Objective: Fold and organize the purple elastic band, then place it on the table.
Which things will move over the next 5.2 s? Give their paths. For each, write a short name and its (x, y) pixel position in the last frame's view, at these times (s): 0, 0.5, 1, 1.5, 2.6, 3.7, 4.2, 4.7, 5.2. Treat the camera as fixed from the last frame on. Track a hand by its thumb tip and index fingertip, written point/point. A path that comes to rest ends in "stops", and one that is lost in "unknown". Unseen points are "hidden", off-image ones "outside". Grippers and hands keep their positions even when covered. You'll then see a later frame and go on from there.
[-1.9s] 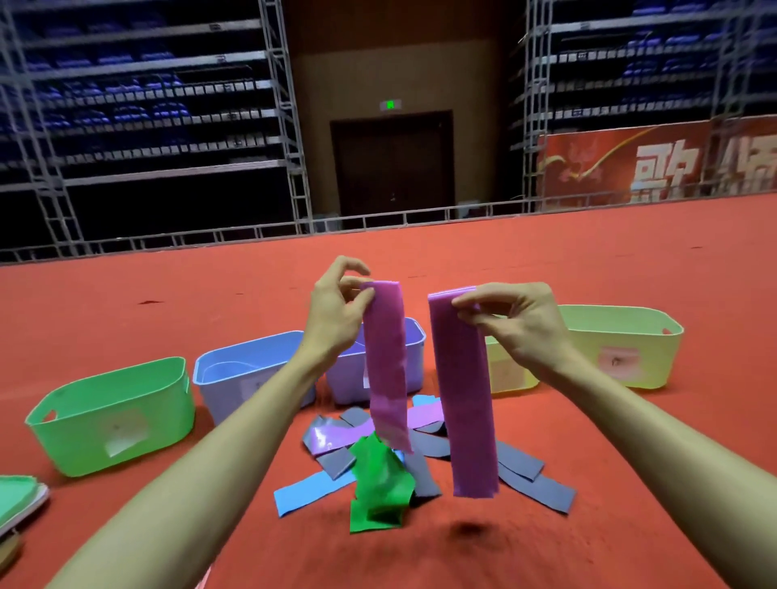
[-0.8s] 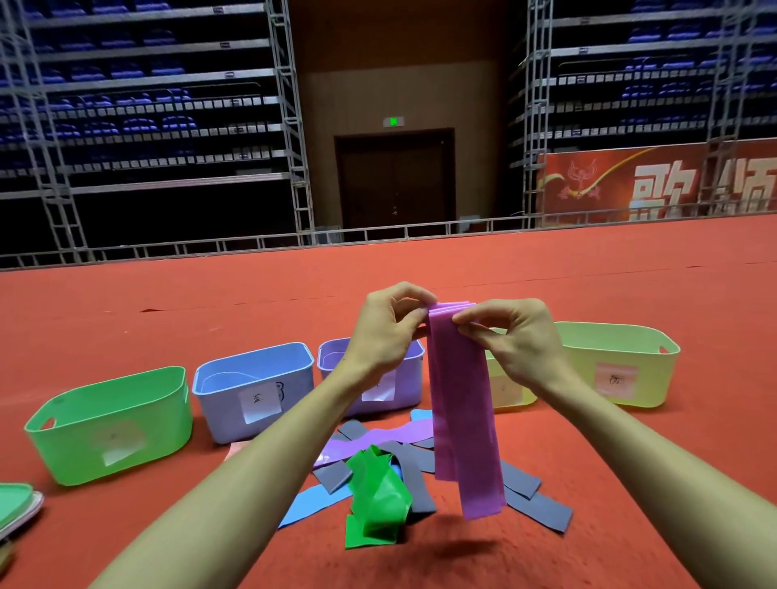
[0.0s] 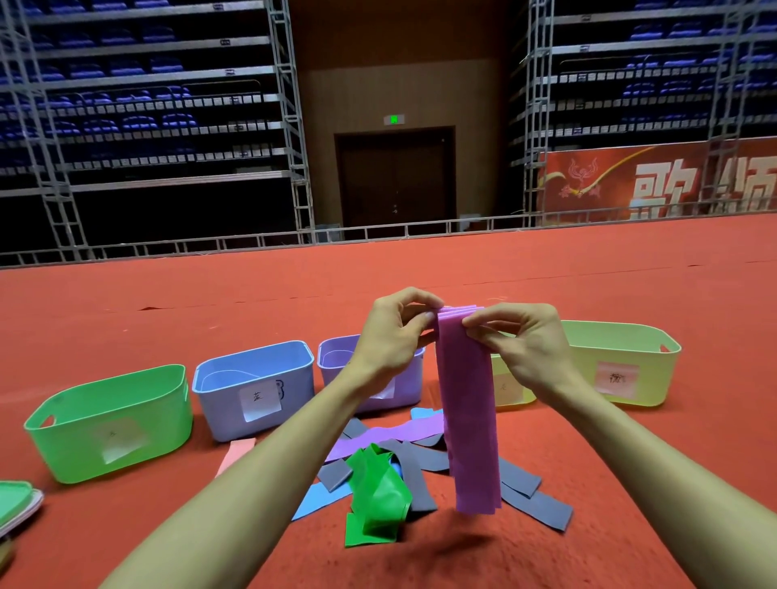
stack of purple elastic bands: (469, 410) (471, 414) (467, 413) (464, 412) (457, 404) (481, 425) (481, 430) (514, 429) (523, 461)
left hand: (430, 314)/(444, 311) (428, 314)/(446, 310) (430, 319)/(447, 313) (450, 327)/(448, 317) (442, 315)/(438, 312) (477, 387)/(464, 344) (488, 449)/(483, 418) (491, 531)/(486, 482) (488, 550)/(497, 509)
right hand: (468, 331)/(463, 324) (470, 332)/(462, 322) (468, 333)/(463, 325) (465, 337)/(469, 332) (456, 347)/(448, 323) (474, 340)/(470, 313) (479, 352)/(478, 329) (527, 345)/(524, 316) (539, 371)/(543, 348)

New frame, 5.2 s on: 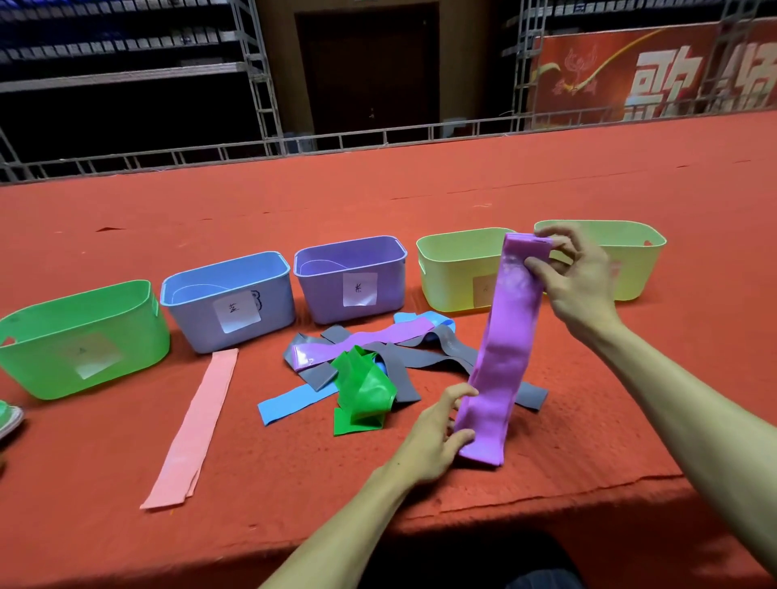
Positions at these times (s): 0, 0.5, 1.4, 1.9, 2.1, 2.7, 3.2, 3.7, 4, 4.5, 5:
stack of purple elastic bands: (506, 350) (497, 356) (487, 360) (489, 360) (486, 354) (472, 317) (480, 319) (485, 328) (484, 324) (474, 323) (485, 302)
single purple elastic band: (364, 340) (364, 340) (365, 333) (359, 327) (352, 311) (431, 293) (458, 305) hidden hidden hidden hidden
left hand: (469, 429)/(478, 393) (464, 442)/(477, 408) (310, 361)/(310, 363) (301, 323)/(307, 316) (310, 278)/(314, 269) (413, 230)/(401, 223) (438, 229)/(436, 223) (446, 230)/(445, 224) (473, 252)/(458, 222) (458, 236)/(447, 218) (460, 212)/(444, 199)
right hand: (528, 261)/(536, 234) (506, 278)/(502, 253) (487, 294)/(481, 271) (493, 291)/(485, 273) (492, 276)/(489, 258) (478, 250)/(476, 235) (484, 249)/(478, 240) (486, 249)/(482, 238) (481, 253)/(481, 250) (475, 251)/(519, 247) (487, 235)/(463, 216)

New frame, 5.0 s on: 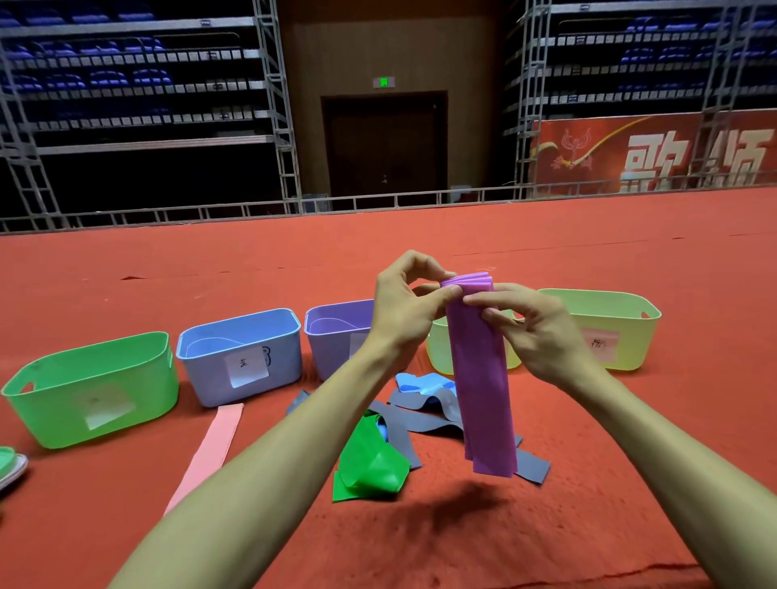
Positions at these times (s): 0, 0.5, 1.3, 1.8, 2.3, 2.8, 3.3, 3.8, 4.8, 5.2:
stack of purple elastic bands: (482, 374) (485, 382) (510, 444) (526, 480) (519, 495) (517, 492) stops
left hand: (459, 291)/(445, 280) (480, 356)/(458, 302) (510, 480)/(511, 420) (515, 504)/(526, 473) (507, 532)/(518, 501) outside/(512, 533) (481, 518)/(492, 507) (480, 532)/(495, 530) (492, 554)/(498, 530) (481, 534)/(495, 511)
right hand: (484, 312)/(462, 295) (489, 308)/(477, 287) (513, 354)/(509, 338) (538, 407)/(536, 396) (533, 429)/(530, 421) stops

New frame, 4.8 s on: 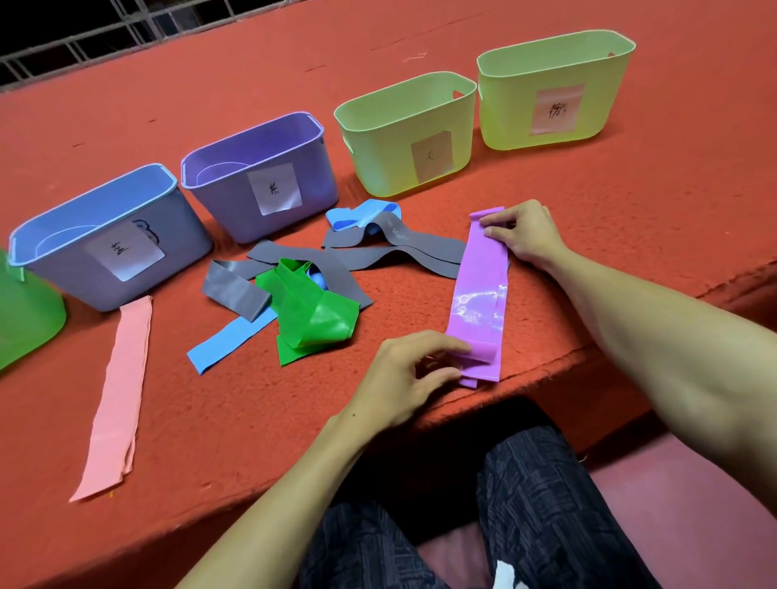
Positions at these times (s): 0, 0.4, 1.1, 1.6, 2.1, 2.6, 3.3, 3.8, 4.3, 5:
stack of purple elastic bands: (480, 296) (477, 293) (474, 294) (475, 297) (475, 297) (479, 294) (481, 295) (493, 289) (505, 293) (508, 291)
left hand: (460, 365)/(464, 341) (446, 351)/(458, 325) (443, 365)/(446, 352) (444, 374)/(450, 355) (453, 373)/(449, 369) (449, 374)/(450, 369) (448, 379)/(449, 369) (428, 352)/(433, 347) (451, 369)/(451, 358) (460, 358)/(455, 344)
right hand: (489, 229)/(485, 223) (491, 229)/(486, 223) (491, 230)/(487, 224) (491, 229)/(486, 223) (489, 228)/(484, 222) (498, 222)/(493, 214) (498, 223)/(497, 214) (524, 231)/(527, 210) (540, 241)/(542, 221) (540, 242)/(539, 222)

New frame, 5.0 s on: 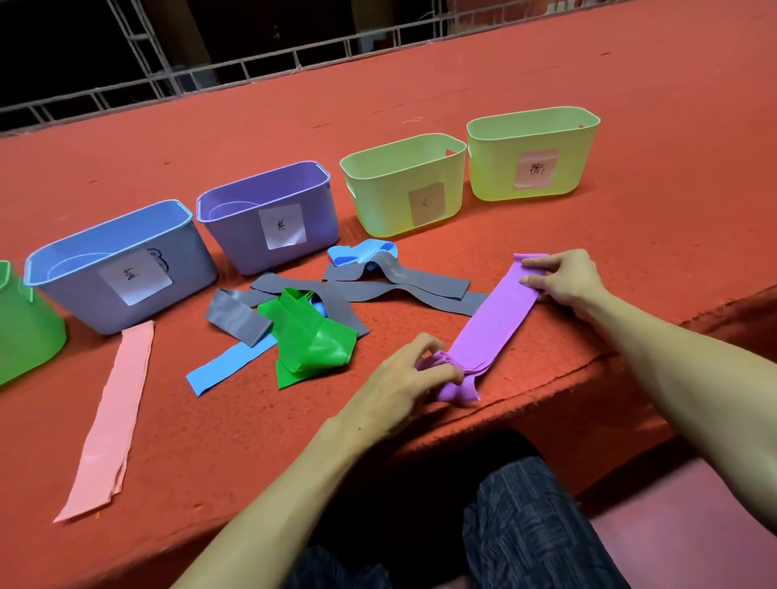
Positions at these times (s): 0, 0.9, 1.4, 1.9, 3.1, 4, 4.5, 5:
stack of purple elastic bands: (495, 323) (500, 312) (471, 317) (463, 325) (482, 323) (521, 269) (541, 248) (540, 255)
left hand: (451, 383)/(446, 369) (451, 396)/(460, 381) (388, 392)/(414, 376) (425, 386)/(410, 369) (432, 372)/(446, 345) (494, 356)/(510, 290) (557, 311)/(538, 262) (567, 307)/(539, 269)
right hand: (524, 281)/(523, 264) (524, 279)/(524, 261) (510, 272)/(518, 256) (509, 273)/(518, 255) (516, 263)/(526, 243) (526, 195)/(518, 160) (529, 211)/(522, 189) (515, 225)/(513, 210)

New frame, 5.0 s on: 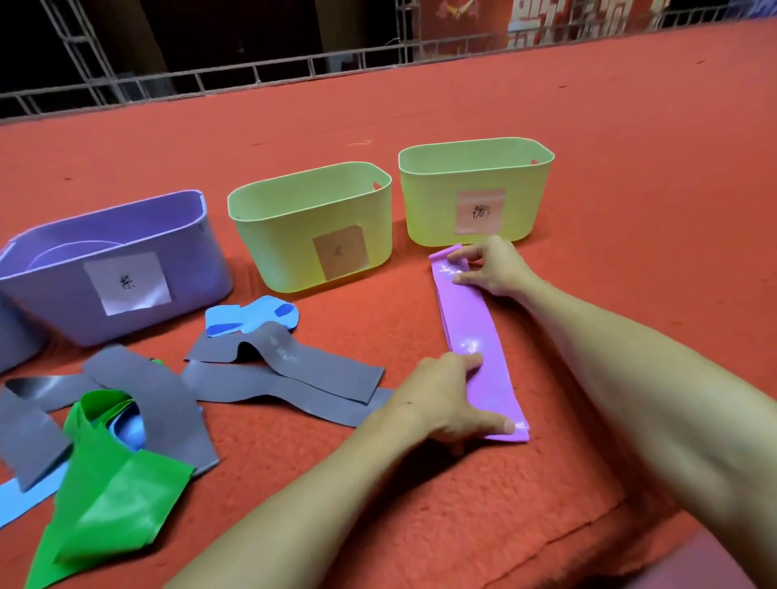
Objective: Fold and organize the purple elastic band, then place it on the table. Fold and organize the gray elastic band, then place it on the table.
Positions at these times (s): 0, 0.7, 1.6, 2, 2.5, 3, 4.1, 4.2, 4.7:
gray elastic band: (289, 353) (289, 353) (289, 353) (289, 353) (289, 353) (282, 358) (360, 250) (375, 249) (416, 293)
left hand: (512, 421)/(479, 352) (501, 411)/(479, 319) (488, 346)/(472, 307) (350, 422)/(352, 418) (349, 447)/(359, 426) (333, 388)/(344, 361) (320, 395)/(325, 296) (332, 409)/(338, 311) (348, 423)/(390, 364)
right hand: (454, 281)/(453, 261) (440, 287)/(452, 253) (464, 281)/(463, 264) (438, 384)/(430, 369) (423, 429)/(412, 420) (379, 374)/(358, 349) (345, 42)/outside (381, 37)/outside (429, 129)/(401, 80)

